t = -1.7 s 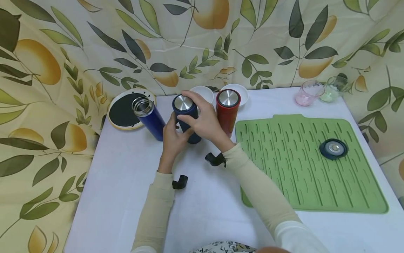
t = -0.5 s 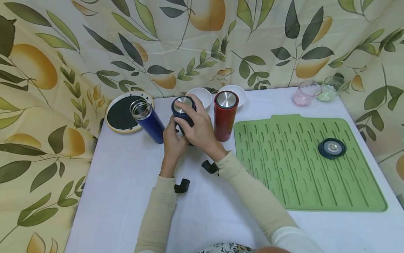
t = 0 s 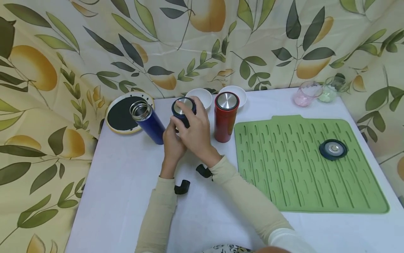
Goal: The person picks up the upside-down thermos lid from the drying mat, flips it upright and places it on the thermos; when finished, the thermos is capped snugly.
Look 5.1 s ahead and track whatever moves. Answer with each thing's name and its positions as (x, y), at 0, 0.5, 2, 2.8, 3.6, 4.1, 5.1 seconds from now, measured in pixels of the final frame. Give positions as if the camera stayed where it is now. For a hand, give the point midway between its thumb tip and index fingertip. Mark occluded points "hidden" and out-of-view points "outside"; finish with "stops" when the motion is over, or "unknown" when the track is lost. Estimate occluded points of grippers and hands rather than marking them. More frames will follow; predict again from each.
glossy blue thermos lid with black top: (333, 150) (333, 150) (332, 148) (323, 143) (251, 143) (240, 140) (237, 136)
left hand: (192, 124) (194, 123) (258, 171) (256, 168) (253, 142) (243, 139) (235, 134)
right hand: (182, 110) (185, 111) (338, 141) (330, 139) (262, 140) (250, 135) (249, 132)

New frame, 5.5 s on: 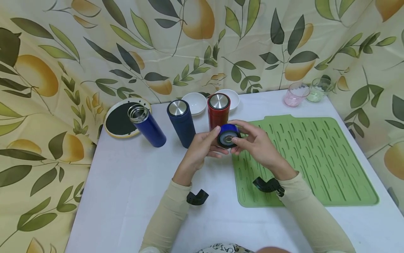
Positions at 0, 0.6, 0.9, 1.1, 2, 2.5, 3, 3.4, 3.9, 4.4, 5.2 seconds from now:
glossy blue thermos lid with black top: (229, 136) (227, 134) (227, 135) (227, 135) (220, 137) (178, 130) (126, 109) (133, 109) (136, 114) stops
left hand: (230, 133) (231, 135) (230, 135) (230, 135) (223, 138) (141, 123) unknown
right hand: (238, 131) (237, 133) (237, 134) (236, 135) (227, 136) (182, 131) (133, 109) (136, 109) (141, 112) stops

